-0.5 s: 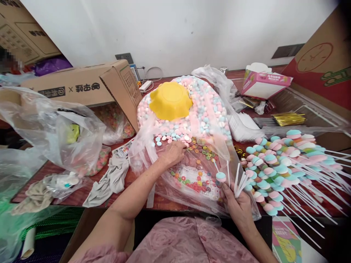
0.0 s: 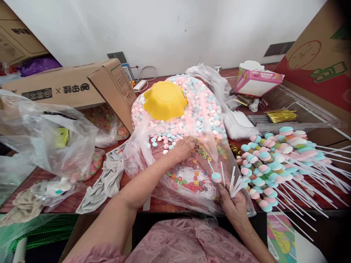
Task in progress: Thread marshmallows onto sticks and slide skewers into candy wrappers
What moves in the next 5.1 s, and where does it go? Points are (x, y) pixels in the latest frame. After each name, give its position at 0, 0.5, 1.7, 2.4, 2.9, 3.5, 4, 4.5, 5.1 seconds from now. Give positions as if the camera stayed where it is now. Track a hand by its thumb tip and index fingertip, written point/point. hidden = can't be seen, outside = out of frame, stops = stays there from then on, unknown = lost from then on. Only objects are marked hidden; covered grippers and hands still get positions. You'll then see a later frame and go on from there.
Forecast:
bunch of white sticks: (235, 184) (234, 185) (232, 185) (231, 186) (227, 192) (211, 199) (200, 197) (208, 190) (231, 185)
white stick skewer with pastel marshmallows: (216, 178) (215, 177) (214, 177) (214, 178) (211, 183) (197, 188) (186, 185) (191, 187) (213, 180)
orange candy ring: hidden hidden hidden hidden (193, 166) (177, 175) hidden hidden (209, 175)
left hand: (189, 148)/(193, 150) (192, 152)/(192, 155) (191, 157)/(192, 159) (192, 164)/(196, 168) (196, 171)/(196, 164) (179, 181)/(176, 174) (179, 183)/(184, 180) (187, 181)/(187, 180) (168, 160)/(167, 162)
right hand: (218, 187)/(217, 194) (217, 187)/(219, 197) (217, 187)/(217, 194) (217, 188)/(220, 198) (214, 194)/(214, 201) (210, 203)/(202, 201) (209, 203)/(199, 194) (194, 193)/(190, 194) (215, 189)/(212, 187)

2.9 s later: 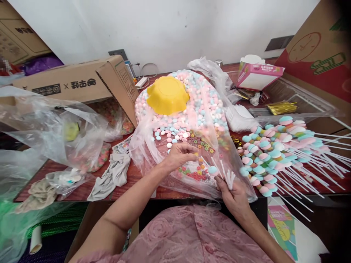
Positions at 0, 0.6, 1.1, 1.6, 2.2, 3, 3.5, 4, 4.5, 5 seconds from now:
bunch of white sticks: (229, 178) (214, 185) (203, 184) (210, 175) (232, 172) (233, 174) (234, 175) (234, 176) (232, 175) (238, 186)
white stick skewer with pastel marshmallows: (213, 170) (200, 176) (190, 172) (194, 173) (215, 168) (215, 169) (216, 170) (215, 170) (214, 170) (215, 175)
orange candy ring: (196, 154) (181, 163) hidden hidden (211, 164) (212, 165) (213, 166) (212, 167) (211, 166) (211, 172)
blue and white marshmallow: hidden hidden hidden hidden hidden hidden hidden hidden (175, 149) (185, 155)
left hand: (199, 159)/(199, 153) (183, 167)/(180, 162) (183, 170)/(188, 167) (191, 167)/(190, 168) (171, 152)/(171, 154) (171, 146)/(171, 149) (174, 147)/(175, 151) (163, 156)/(170, 156) (177, 150)/(177, 153) (189, 159)/(187, 155)
right hand: (216, 180)/(216, 187) (212, 188)/(205, 187) (212, 189)/(202, 181) (198, 179)/(193, 181) (217, 176)/(214, 175) (217, 178)/(214, 178) (217, 177)/(214, 177) (217, 177)/(214, 176) (217, 176)/(217, 184) (216, 182)/(215, 186)

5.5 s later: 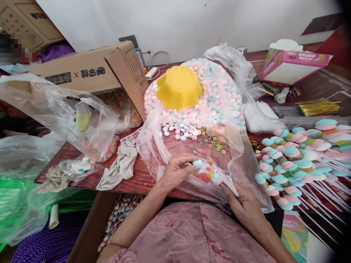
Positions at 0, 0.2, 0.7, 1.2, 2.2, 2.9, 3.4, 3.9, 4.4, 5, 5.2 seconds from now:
bunch of white sticks: (229, 183) (225, 190) (223, 190) (216, 188) (235, 189) (260, 182) (259, 186) (253, 190) (224, 197) (228, 181) (228, 182)
white stick skewer with pastel marshmallows: (216, 178) (214, 179) (212, 179) (205, 176) (215, 177) (238, 173) (236, 176) (233, 177) (215, 179) (214, 173) (212, 175)
orange candy ring: (211, 175) (210, 176) (209, 176) (202, 173) (213, 174) (236, 169) (234, 172) (230, 174) (211, 176) (211, 170) (209, 173)
blue and white marshmallow: (197, 163) (196, 161) (199, 163) (197, 159) (210, 169) (234, 165) (231, 167) (227, 169) (207, 172) (207, 166) (206, 168)
yellow-green candy ring: hidden hidden hidden hidden hidden hidden hidden (202, 152) (194, 162) (199, 158) (202, 166)
left hand: (201, 169)/(199, 160) (199, 167)/(196, 158) (199, 166)/(203, 163) (196, 162)/(202, 159) (211, 177)/(216, 166) (210, 148)/(215, 150) (212, 145)/(214, 147) (208, 157)/(203, 152) (200, 168)/(198, 162) (201, 163)/(203, 157) (204, 165)/(207, 163)
right hand: (225, 188)/(221, 192) (228, 192)/(219, 188) (227, 193)/(218, 189) (216, 189)/(207, 188) (219, 188)/(211, 183) (241, 181)/(237, 187) (238, 183)/(240, 194) (236, 187)/(231, 186) (235, 195)/(221, 184) (219, 185)/(213, 183) (216, 183)/(212, 185)

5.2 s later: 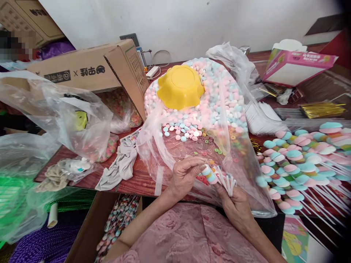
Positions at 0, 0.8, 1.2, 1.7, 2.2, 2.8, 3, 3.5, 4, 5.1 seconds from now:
bunch of white sticks: (228, 184) (244, 178) (239, 185) (238, 188) (245, 192) (228, 187) (226, 190) (222, 190) (215, 186) (213, 182)
white stick skewer with pastel marshmallows: (212, 178) (230, 173) (227, 176) (226, 176) (229, 179) (213, 176) (213, 179) (207, 178) (205, 175) (205, 180)
orange candy ring: (209, 175) (228, 171) (225, 174) (224, 174) (227, 176) (210, 174) (209, 177) (205, 176) (203, 173) (203, 178)
blue and white marshmallow: (206, 170) (225, 167) (222, 170) (221, 170) (224, 173) (206, 170) (205, 172) (201, 172) (199, 170) (199, 174)
yellow-green candy ring: (202, 168) (222, 162) (218, 167) (217, 167) (219, 169) (201, 166) (200, 168) (196, 169) (194, 165) (197, 168)
pink marshmallow: hidden hidden hidden (166, 131) (168, 137) (187, 157) (189, 158) (189, 163) (189, 159) (194, 168)
left hand: (204, 167)/(207, 165) (181, 138)/(181, 141) (178, 141)/(179, 143) (168, 133)/(170, 137) (169, 138)/(172, 136) (190, 160)/(185, 149) (192, 163)/(187, 153) (190, 167)/(193, 166) (190, 161)/(192, 152) (193, 154)/(195, 166)
right hand: (217, 185)/(212, 187) (233, 182)/(230, 177) (234, 189)/(231, 188) (233, 190)/(229, 184) (234, 191)/(230, 184) (221, 189)/(212, 184) (224, 192)/(214, 185) (223, 194)/(210, 185) (220, 187)/(210, 181) (213, 190)/(202, 186)

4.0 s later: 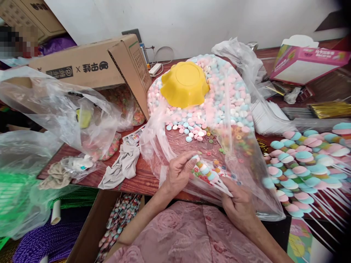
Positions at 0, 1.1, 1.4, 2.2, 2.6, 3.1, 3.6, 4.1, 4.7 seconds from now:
bunch of white sticks: (222, 188) (220, 183) (221, 184) outside (302, 208) (271, 193) (274, 195) (272, 196) (238, 187)
white stick skewer with pastel marshmallows: (212, 176) (211, 182) (214, 177) outside hidden hidden hidden hidden hidden
pink marshmallow: (195, 159) (200, 169) (201, 166) hidden hidden hidden hidden hidden hidden
blue and white marshmallow: hidden hidden hidden hidden hidden hidden hidden (175, 129) (193, 148)
single white stick: hidden hidden hidden hidden (283, 189) (248, 177) (258, 177) (242, 176) (217, 174)
left hand: (196, 162)/(198, 152) (200, 155)/(201, 167) (204, 155)/(211, 167) (199, 168)/(198, 166) (219, 178)/(221, 180) (170, 132)/(174, 132) (175, 126)/(174, 131) (175, 131)/(175, 132) (197, 151)/(196, 144)
right hand: (227, 189)/(216, 183) (219, 191)/(208, 187) (227, 194)/(217, 193) outside (262, 190)/(253, 182) (241, 187)/(237, 188) (245, 185)/(240, 183) (241, 188)/(236, 183) (224, 190)/(221, 197)

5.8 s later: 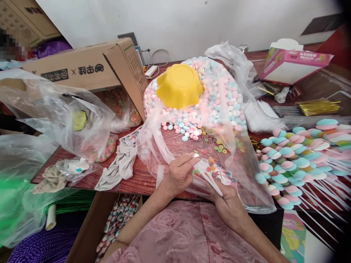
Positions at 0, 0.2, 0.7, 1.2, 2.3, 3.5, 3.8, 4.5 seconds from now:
bunch of white sticks: (214, 184) (221, 178) (220, 184) (223, 160) (258, 201) (249, 181) (237, 186) (224, 182)
blue and white marshmallow: (196, 156) (195, 159) (202, 163) (210, 159) (233, 189) (227, 172) (217, 175) (211, 172)
single white stick: (205, 176) (209, 171) (206, 173) (211, 160) (237, 195) (230, 175) (221, 180) (214, 176)
left hand: (190, 165)/(202, 160) (195, 163)/(196, 152) (203, 171)/(206, 162) (195, 159)/(197, 151) (199, 149)/(200, 152) (196, 149)/(195, 153) (197, 153)/(200, 156) (201, 162)/(201, 158)
right hand: (209, 185)/(198, 177) (215, 183)/(204, 172) (209, 187)/(199, 178) (214, 171)/(208, 164) (241, 205)/(228, 200) (234, 186)/(226, 181) (225, 190)/(225, 199) (219, 188)/(211, 189)

